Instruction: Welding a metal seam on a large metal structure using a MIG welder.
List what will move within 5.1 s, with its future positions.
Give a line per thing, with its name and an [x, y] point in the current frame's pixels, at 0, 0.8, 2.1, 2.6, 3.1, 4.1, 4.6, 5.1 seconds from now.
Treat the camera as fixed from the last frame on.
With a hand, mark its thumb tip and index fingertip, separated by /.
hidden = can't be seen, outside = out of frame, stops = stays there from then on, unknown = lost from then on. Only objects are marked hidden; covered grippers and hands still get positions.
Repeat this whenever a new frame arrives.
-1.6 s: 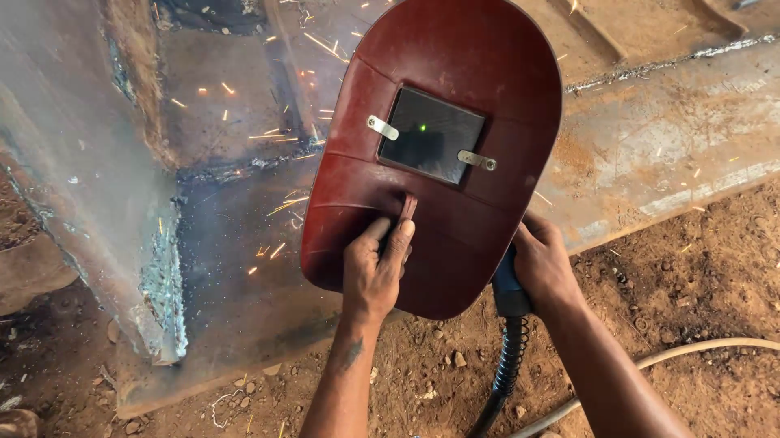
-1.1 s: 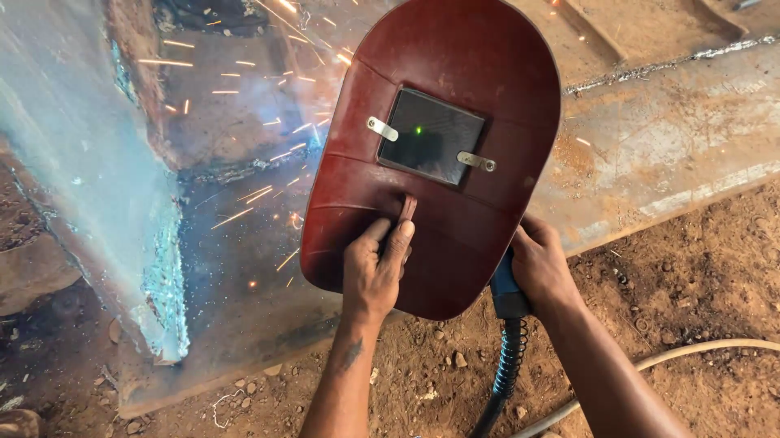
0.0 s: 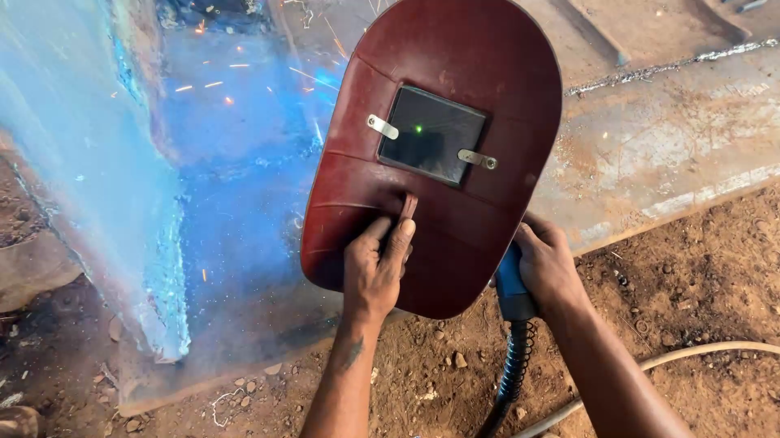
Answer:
dark red handheld welding shield: [431, 157] [430, 157] [428, 156] [427, 156] [427, 157] [338, 138] [260, 137] [266, 138]
blue-handled MIG welding torch: [512, 282] [508, 283] [505, 284] [505, 284] [503, 285] [498, 233] [514, 228] [490, 237]
left hand: [409, 222]/[408, 246] [408, 222]/[408, 244] [405, 221]/[406, 243] [405, 222]/[406, 242] [405, 222]/[405, 243] [359, 208]/[364, 201] [293, 195]/[313, 206] [295, 194]/[316, 205]
right hand: [508, 218]/[488, 215] [503, 217]/[484, 219] [499, 220]/[480, 223] [499, 217]/[480, 219] [496, 219]/[478, 221] [511, 218]/[502, 188] [530, 216]/[522, 180] [503, 226]/[494, 196]

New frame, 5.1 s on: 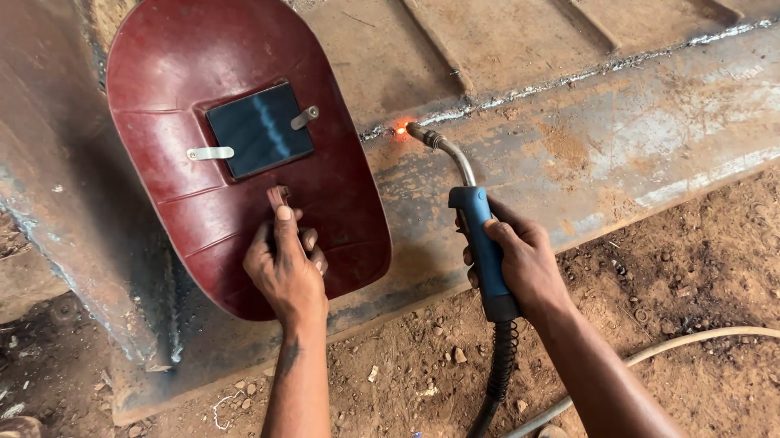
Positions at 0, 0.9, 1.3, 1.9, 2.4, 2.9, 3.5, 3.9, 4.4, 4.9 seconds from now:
dark red handheld welding shield: [249, 156] [371, 159] [397, 163] [394, 163] [394, 163] [394, 162] [396, 162] [395, 161] [223, 156] [229, 164]
blue-handled MIG welding torch: [480, 236] [484, 243] [490, 278] [488, 277] [489, 276] [488, 276] [486, 278] [483, 282] [437, 247] [484, 230]
left hand: [280, 207]/[303, 216] [358, 219]/[369, 209] [384, 224]/[386, 247] [380, 224]/[385, 245] [381, 224]/[386, 245] [381, 224]/[386, 246] [381, 223]/[386, 245] [381, 223]/[387, 245] [265, 210]/[278, 203] [258, 213]/[273, 202]
right hand: [491, 224]/[483, 195] [485, 219]/[480, 193] [481, 217]/[466, 213] [479, 218]/[463, 209] [482, 220]/[468, 210] [479, 220]/[464, 211] [479, 220]/[463, 213] [475, 220]/[459, 220] [449, 239]/[443, 208] [494, 221]/[494, 188]

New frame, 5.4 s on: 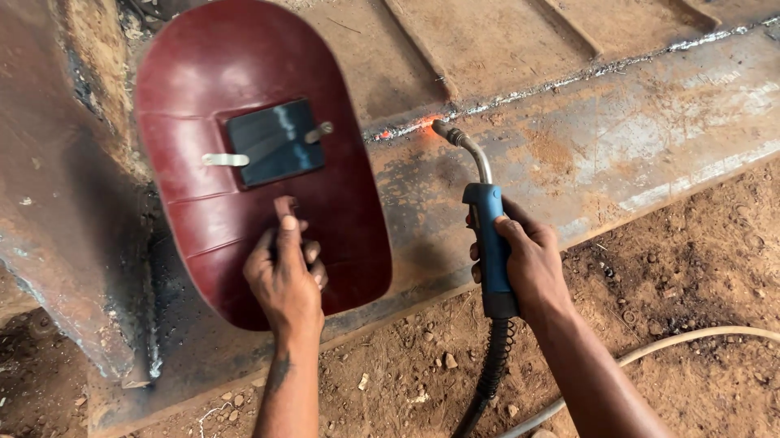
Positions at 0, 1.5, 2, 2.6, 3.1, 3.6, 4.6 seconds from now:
dark red handheld welding shield: [264, 165] [426, 179] [424, 179] [424, 179] [424, 178] [422, 176] [292, 188]
blue-handled MIG welding torch: [490, 234] [499, 302] [498, 302] [495, 304] [496, 305] [495, 307] [522, 234]
left hand: [285, 218]/[299, 213] [404, 239]/[407, 262] [402, 238]/[409, 260] [402, 238]/[404, 263] [402, 237]/[410, 255] [401, 235]/[406, 259] [315, 229]/[331, 239]
right hand: [502, 220]/[493, 192] [490, 224]/[480, 228] [488, 227]/[481, 231] [482, 227]/[471, 234] [483, 229]/[473, 235] [483, 231]/[476, 233] [540, 224]/[525, 191]

